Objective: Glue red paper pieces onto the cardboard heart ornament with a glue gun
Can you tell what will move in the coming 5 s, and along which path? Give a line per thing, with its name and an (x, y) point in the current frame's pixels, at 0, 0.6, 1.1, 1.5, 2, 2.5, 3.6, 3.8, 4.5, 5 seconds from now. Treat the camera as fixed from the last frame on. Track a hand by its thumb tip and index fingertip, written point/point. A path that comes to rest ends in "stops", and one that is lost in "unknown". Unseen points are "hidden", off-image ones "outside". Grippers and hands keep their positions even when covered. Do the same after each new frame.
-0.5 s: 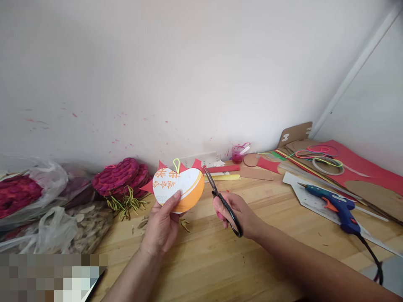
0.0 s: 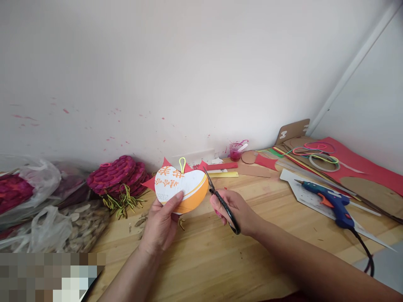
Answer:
white and orange cardboard heart ornament: (181, 189) (177, 186) (174, 185) (172, 183) (172, 184) (170, 184) (173, 188) (173, 188) (178, 190) (179, 191)
black-handled scissors: (219, 197) (217, 198) (216, 202) (214, 202) (215, 206) (215, 207) (218, 211) stops
left hand: (183, 191)/(174, 178) (179, 189)/(170, 176) (175, 186)/(166, 174) (171, 185)/(162, 172) (170, 184)/(160, 170) (169, 185)/(157, 168) (172, 188)/(162, 168) (172, 188)/(163, 169) (176, 191)/(166, 169) (176, 191)/(167, 170)
right hand: (208, 200)/(222, 210) (207, 203)/(226, 212) (205, 209)/(223, 213) (204, 212)/(222, 214) (202, 214)/(223, 216) (203, 215)/(224, 216) (206, 224)/(228, 221) stops

